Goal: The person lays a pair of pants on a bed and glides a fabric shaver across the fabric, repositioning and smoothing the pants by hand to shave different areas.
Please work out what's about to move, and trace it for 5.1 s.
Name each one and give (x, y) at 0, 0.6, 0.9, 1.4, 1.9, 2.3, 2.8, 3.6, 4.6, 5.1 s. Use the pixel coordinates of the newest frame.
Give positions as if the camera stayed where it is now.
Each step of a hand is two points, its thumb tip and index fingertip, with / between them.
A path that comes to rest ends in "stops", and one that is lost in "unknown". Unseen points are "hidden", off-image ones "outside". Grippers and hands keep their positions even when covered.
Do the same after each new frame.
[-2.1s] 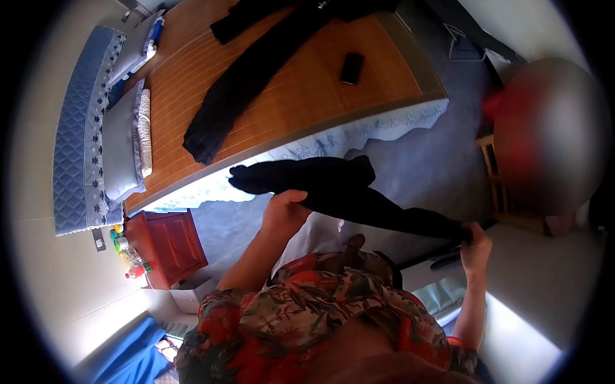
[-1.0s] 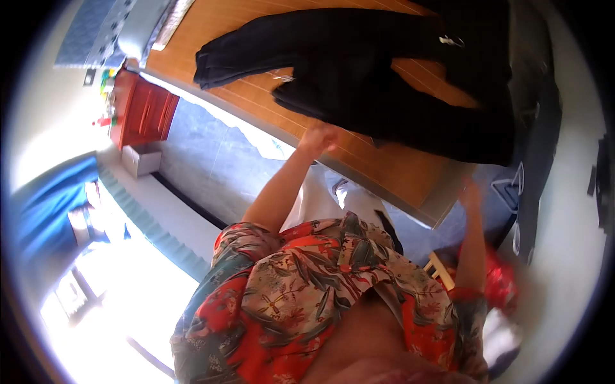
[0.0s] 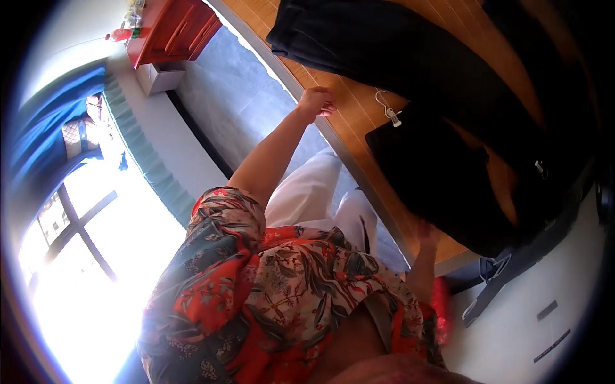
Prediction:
black pants: (423, 58) (420, 58) (427, 65) (447, 69) (426, 57) (354, 81) (235, 231) (180, 266) (170, 230) (170, 230)
metal hook clip: (539, 168) (539, 168) (539, 168) (539, 168) (529, 146) (519, 113) (404, 123) hidden (128, 193) (128, 193)
black smartphone: hidden hidden hidden hidden (436, 236) (430, 242) (420, 253) hidden hidden hidden
left hand: (331, 96)/(335, 92) (318, 60)/(320, 62) (316, 45)/(320, 47) outside outside (135, 109)/(137, 85) (155, 299)/(152, 289) (185, 313)/(185, 311) (203, 258)/(203, 257) (171, 241)/(171, 243)
right hand: (434, 218)/(432, 218) (442, 205)/(440, 204) (448, 206)/(442, 202) (454, 194)/(455, 199) (426, 234)/(444, 236) (449, 146)/(421, 136) (421, 98)/(419, 96) (118, 173)/(118, 171) (125, 155)/(122, 150) (130, 149)/(129, 146)

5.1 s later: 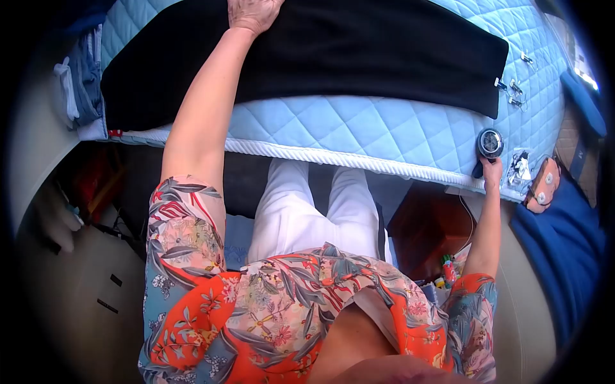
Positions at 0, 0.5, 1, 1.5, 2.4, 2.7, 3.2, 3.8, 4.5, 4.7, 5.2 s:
blue fabric shaver: (489, 147) (482, 135) (484, 105) (511, 88) (495, 87) (397, 18) (473, 50) (235, 4) (192, 11) outside (142, 53)
left hand: outside (215, 32)/(201, 19) (195, 81)/(178, 74) (196, 81)/(179, 73) (196, 81)/(179, 73) (196, 81)/(178, 73) (197, 84)/(176, 76) (125, 105)/(113, 105) (128, 106)/(118, 108) stops
right hand: (481, 156)/(485, 155) (486, 147)/(483, 148) (501, 119)/(480, 120) (524, 95)/(510, 102) (508, 89)/(497, 106) (408, 18)/(410, 47) (483, 46)/(475, 66) (229, 1)/(259, 11) (177, 10)/(208, 13) outside/(233, 4) (126, 66)/(152, 53)

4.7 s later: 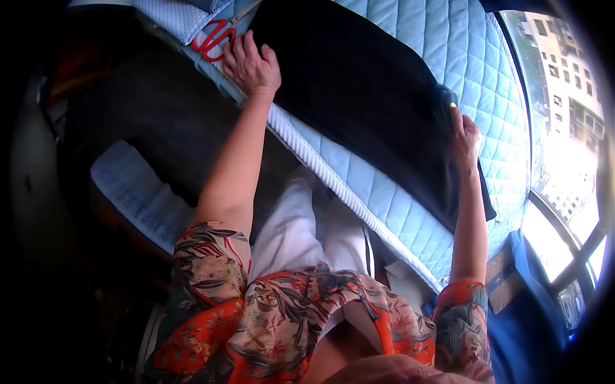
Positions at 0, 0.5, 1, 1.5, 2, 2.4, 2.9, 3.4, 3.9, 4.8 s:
blue fabric shaver: (447, 104) (365, 46) (368, 113) (372, 124) (459, 212) (487, 214) (495, 203) (476, 243) (476, 228) (398, 144)
left hand: (267, 47)/(252, 32) (268, 47)/(252, 32) (269, 48)/(256, 33) (267, 46)/(254, 30) (302, 38)/(311, 12) (470, 179)/(481, 175) (468, 173)/(479, 165) (467, 171)/(479, 165) (473, 179)/(485, 169) (245, 19)/outside
right hand: (453, 107)/(449, 124) (369, 48)/(381, 65) (372, 121)/(386, 131) (375, 133)/(382, 136) (460, 219)/(456, 227) (490, 221)/(481, 226) (498, 208)/(488, 210) (475, 250)/(466, 256) (479, 235)/(468, 242) (408, 157)/(414, 163)

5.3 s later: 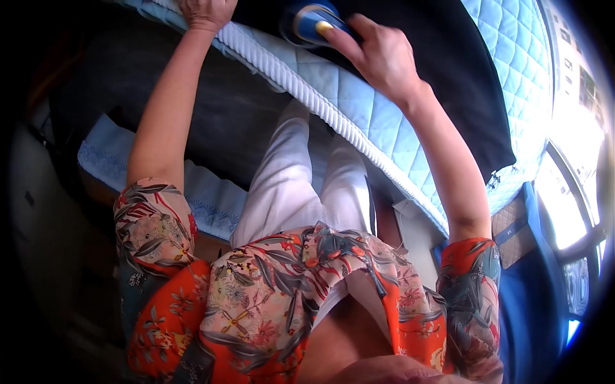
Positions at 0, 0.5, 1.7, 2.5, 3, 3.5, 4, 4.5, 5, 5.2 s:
blue fabric shaver: (315, 25) (383, 10) (473, 134) (483, 169) (492, 170) (501, 173) (504, 170) (484, 190) (454, 191) (455, 193)
left hand: outside outside (285, 17)/outside (471, 122)/(480, 121) (474, 103)/(483, 102) stops
right hand: (326, 35)/(351, 37) (390, 23)/(405, 30) (479, 142)/(470, 147) (485, 175)/(475, 178) (493, 175)/(484, 178) (502, 178)/(492, 181) (506, 174)/(495, 175) (485, 197)/(476, 195) (459, 196)/(451, 194) (474, 196)/(469, 193)

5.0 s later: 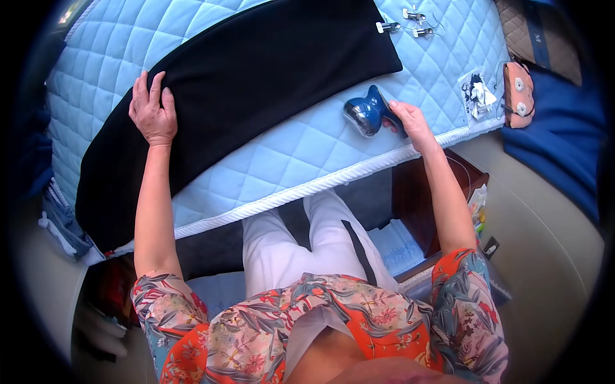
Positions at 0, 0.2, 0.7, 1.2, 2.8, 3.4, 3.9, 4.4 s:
black pants: (231, 86) (231, 86) (231, 86) (231, 86) hidden (184, 124) (183, 121) (142, 133)
metal hook clip: (387, 27) (387, 27) (390, 24) (422, 34) stops
right hand: (390, 103)/(384, 115) (411, 71)/(407, 75) (403, 20)/(399, 24) (432, 32)/(424, 40) unknown

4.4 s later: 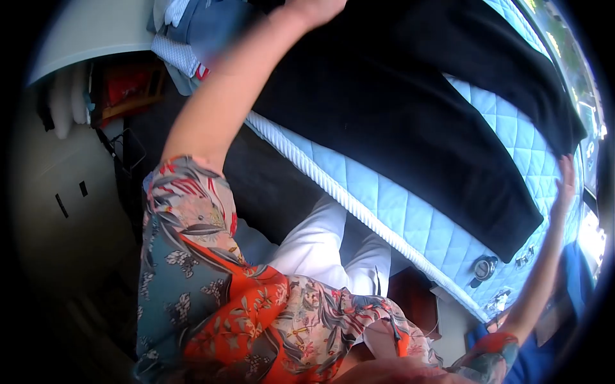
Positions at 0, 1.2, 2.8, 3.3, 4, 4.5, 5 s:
black pants: (394, 86) (368, 65) hidden (420, 52) (486, 54) (465, 59) (454, 59)
left hand: outside (218, 82)/(223, 72) unknown
right hand: (549, 163)/(552, 150) (441, 231)/(437, 224) unknown

